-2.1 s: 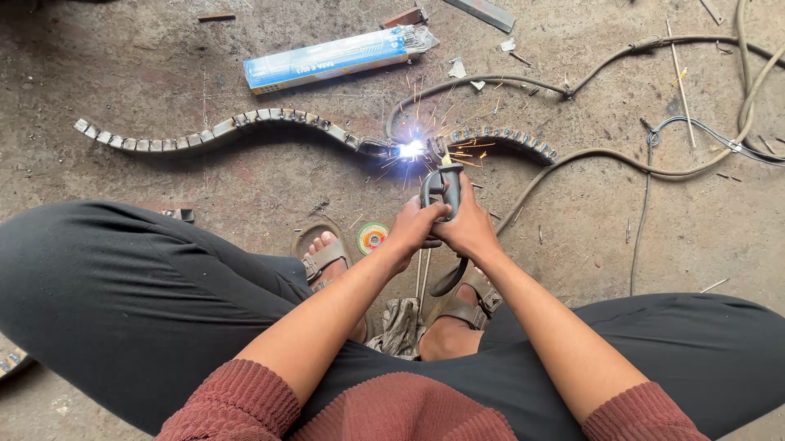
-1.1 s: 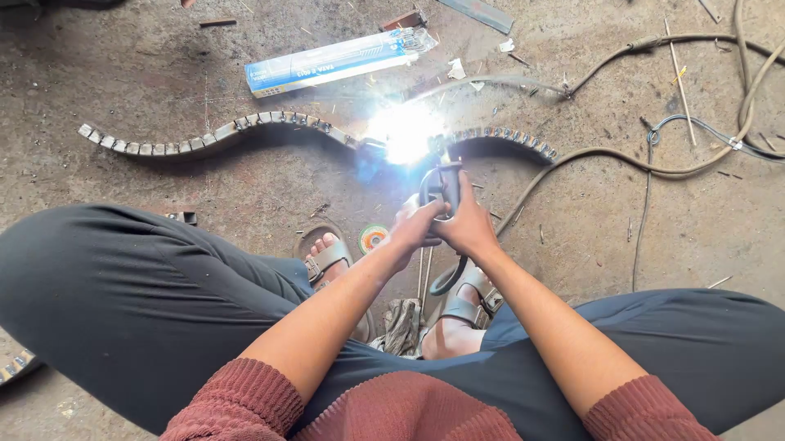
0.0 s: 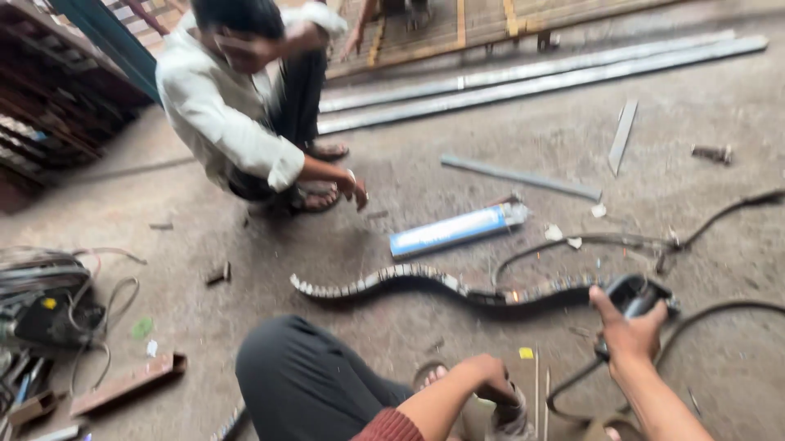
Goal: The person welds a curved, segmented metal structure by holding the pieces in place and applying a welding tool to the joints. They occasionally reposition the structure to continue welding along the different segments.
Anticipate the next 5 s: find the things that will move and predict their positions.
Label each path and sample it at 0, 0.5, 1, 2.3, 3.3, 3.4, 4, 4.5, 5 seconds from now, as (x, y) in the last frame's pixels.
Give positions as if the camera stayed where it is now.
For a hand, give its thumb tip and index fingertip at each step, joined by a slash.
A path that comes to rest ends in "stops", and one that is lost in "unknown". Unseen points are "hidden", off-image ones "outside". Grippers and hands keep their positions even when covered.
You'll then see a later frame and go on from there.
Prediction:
black welding electrode holder: (632, 306) (548, 362) (567, 191) (552, 191) (510, 191) (498, 193) (441, 186) (424, 185) (421, 184)
metal ground clamp: (486, 296) (486, 296) (486, 296) (460, 147) (438, 138) stops
crumpled grey rag: (509, 410) (516, 370) (452, 227) (453, 151) (420, 336) (398, 336) (390, 329) stops
left hand: (508, 407)/(498, 396) (506, 359)/(503, 351) (447, 215)/(438, 204) (436, 144)/(431, 119) (427, 336)/(431, 310) (417, 317)/(420, 302) (445, 222)/(448, 218) (427, 221)/(431, 215) (425, 221)/(431, 215)
right hand: (591, 294)/(649, 295) (540, 358)/(553, 342) (558, 190)/(569, 187) (553, 179)/(553, 185) (489, 191)/(524, 173) (470, 209)/(510, 179) (436, 228)/(456, 166) (427, 230)/(436, 165) (426, 230)/(434, 165)

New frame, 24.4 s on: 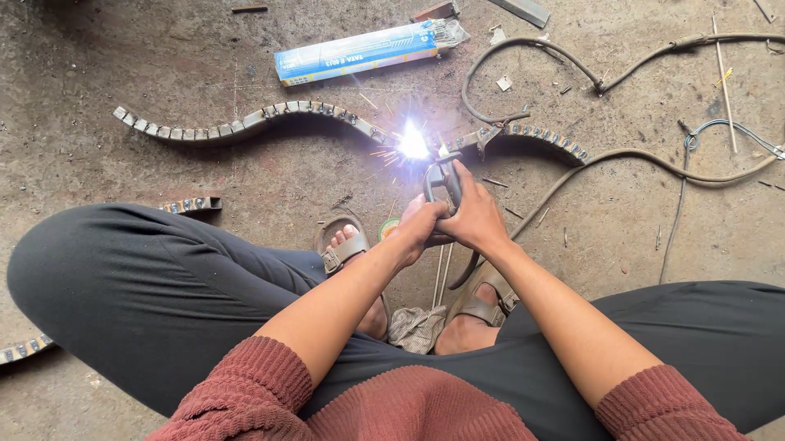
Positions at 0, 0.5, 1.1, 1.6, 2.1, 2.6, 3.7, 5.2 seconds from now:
black welding electrode holder: (445, 179) (446, 176) (445, 178) (447, 174) (445, 169) (431, 172) (429, 174) (434, 179)
left hand: (446, 213)/(450, 204) (445, 209)/(449, 199) (442, 209)/(447, 203) (448, 204)/(456, 202) (445, 203)/(448, 190) (438, 200)/(442, 196) stops
right hand: (436, 219)/(460, 159) (440, 217)/(462, 156) (438, 221)/(460, 158) (436, 214)/(462, 152) (437, 209)/(456, 149) (430, 212)/(439, 149) stops

